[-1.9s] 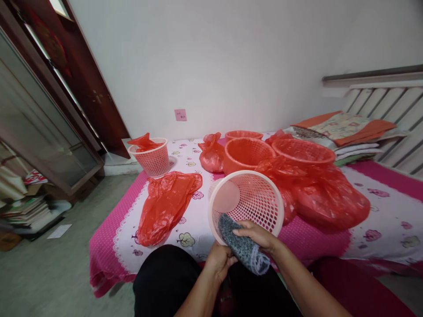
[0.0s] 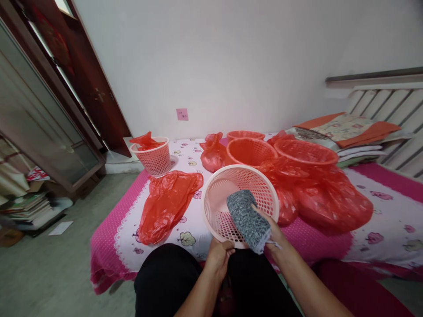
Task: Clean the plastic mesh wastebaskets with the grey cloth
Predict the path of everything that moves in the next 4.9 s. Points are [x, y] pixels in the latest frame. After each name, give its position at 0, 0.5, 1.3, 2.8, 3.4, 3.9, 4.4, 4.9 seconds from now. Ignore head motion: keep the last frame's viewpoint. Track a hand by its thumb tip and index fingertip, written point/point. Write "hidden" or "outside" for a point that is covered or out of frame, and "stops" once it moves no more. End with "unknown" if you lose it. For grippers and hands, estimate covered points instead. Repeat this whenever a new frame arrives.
grey speckled cloth: [249, 220] [253, 218] [242, 209] hidden [222, 214] [224, 223] [229, 233] [236, 242]
left hand: [236, 244]/[235, 232] [228, 236]/[226, 230] [228, 239]/[226, 234] [225, 237]/[225, 230] [226, 238]/[226, 232] [227, 240]/[226, 233] [227, 243]/[226, 235] [228, 246]/[226, 232]
right hand: [251, 205]/[242, 207] [256, 207]/[250, 205] [241, 213]/[241, 204] unknown

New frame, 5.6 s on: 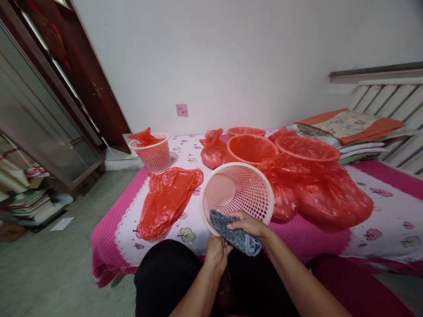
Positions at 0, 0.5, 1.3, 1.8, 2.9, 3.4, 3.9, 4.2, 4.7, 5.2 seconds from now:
grey speckled cloth: [235, 234] [232, 232] [227, 226] [233, 213] [229, 189] [223, 202] [224, 208] [225, 214] [228, 224] [236, 235]
left hand: [231, 238]/[228, 224] [230, 231]/[228, 220] [228, 225]/[227, 220] [234, 229]/[230, 223] [231, 233]/[229, 227] [233, 233]/[230, 228] [231, 235]/[229, 227] [230, 237]/[230, 228] [230, 236]/[228, 228] [229, 244]/[229, 228]
right hand: [228, 228]/[221, 225] [227, 225]/[222, 220] [224, 216]/[219, 213] [239, 204]/[235, 200] [237, 194]/[232, 191] [220, 206]/[223, 203] [230, 217]/[227, 213] [235, 220]/[229, 218] [235, 230]/[233, 229] [235, 233]/[234, 234]

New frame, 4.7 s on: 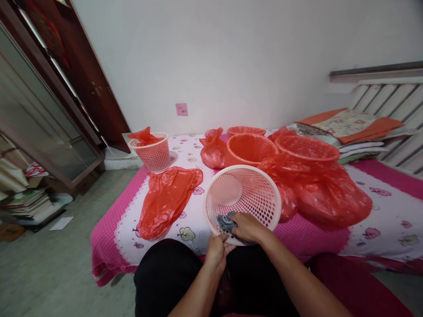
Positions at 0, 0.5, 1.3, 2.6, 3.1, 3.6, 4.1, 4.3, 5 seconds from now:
empty pink mesh wastebasket: [242, 205] [242, 205] [239, 199] [228, 196] [231, 198] [237, 196] [238, 200] stops
grey speckled cloth: [227, 223] [236, 235] [231, 225] hidden [301, 241] [299, 228] [231, 189] [221, 195] [220, 204]
left hand: [229, 235]/[228, 227] [229, 243]/[229, 227] [232, 241]/[231, 226] [222, 222]/[221, 217] [228, 225]/[225, 221] [236, 221]/[237, 218] [238, 232]/[238, 225] stops
right hand: [235, 229]/[233, 228] [235, 232]/[233, 233] [235, 216]/[230, 213] unknown

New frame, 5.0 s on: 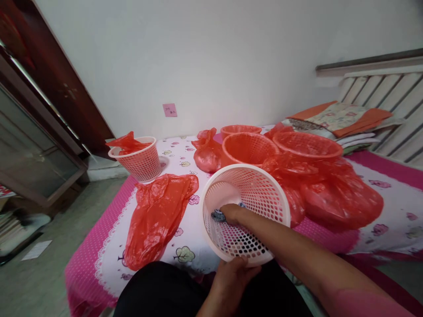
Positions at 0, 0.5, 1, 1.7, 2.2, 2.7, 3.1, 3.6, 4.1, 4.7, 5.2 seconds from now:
grey speckled cloth: [220, 215] [221, 221] [230, 235] [242, 252] [241, 256] [237, 259] [246, 259] [265, 227] [223, 199] [219, 211] [218, 214]
left hand: [247, 257]/[243, 243] [248, 257]/[242, 242] [250, 259]/[241, 237] [260, 276]/[249, 240] [264, 273]/[249, 241] [244, 246]/[242, 237] [240, 248]/[240, 241] [242, 256]/[237, 246] stops
right hand: [229, 225]/[224, 217] [234, 227]/[227, 224] [239, 239]/[229, 233] [239, 251]/[233, 247] [237, 255]/[228, 248] [233, 256]/[224, 246] [250, 248]/[238, 233] [267, 218]/[259, 212] [232, 209]/[227, 202] [226, 224]/[222, 213] [222, 220]/[219, 216]

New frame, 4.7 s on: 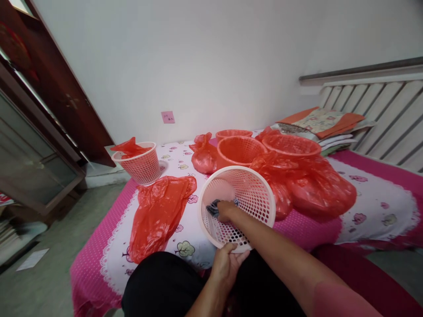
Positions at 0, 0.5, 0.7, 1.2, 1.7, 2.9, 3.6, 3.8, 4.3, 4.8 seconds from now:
grey speckled cloth: [215, 208] [215, 211] [215, 212] [221, 222] [229, 236] [235, 244] [235, 243] [246, 247] [284, 227] hidden
left hand: [237, 245]/[235, 233] [237, 245]/[235, 233] [237, 245]/[236, 234] [238, 245]/[235, 233] [246, 256]/[241, 233] [252, 252]/[245, 235] [250, 246]/[246, 232] [246, 246]/[245, 233] [241, 246]/[240, 239] [236, 248]/[235, 237]
right hand: [222, 219]/[219, 210] [218, 216]/[216, 213] [222, 219]/[217, 215] [229, 227]/[225, 228] [239, 242]/[233, 240] [233, 245]/[225, 238] [234, 244]/[223, 235] [248, 233]/[236, 224] [284, 215]/[280, 209] unknown

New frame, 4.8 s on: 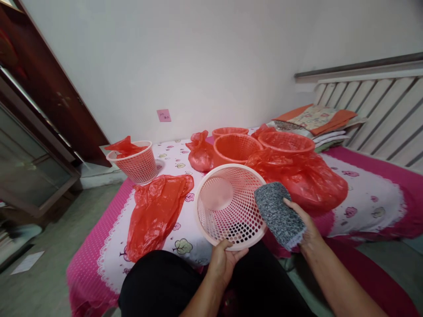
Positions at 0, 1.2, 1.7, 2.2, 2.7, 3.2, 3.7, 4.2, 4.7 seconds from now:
grey speckled cloth: hidden [264, 212] [216, 202] [215, 208] [216, 211] [222, 221] [227, 231] [231, 239] hidden
left hand: [233, 243]/[232, 233] [236, 244]/[234, 234] [235, 245]/[231, 231] [239, 245]/[234, 229] [237, 245]/[233, 229] [238, 245]/[235, 230] [242, 252]/[238, 231] [243, 254]/[238, 229] [246, 252]/[242, 231]

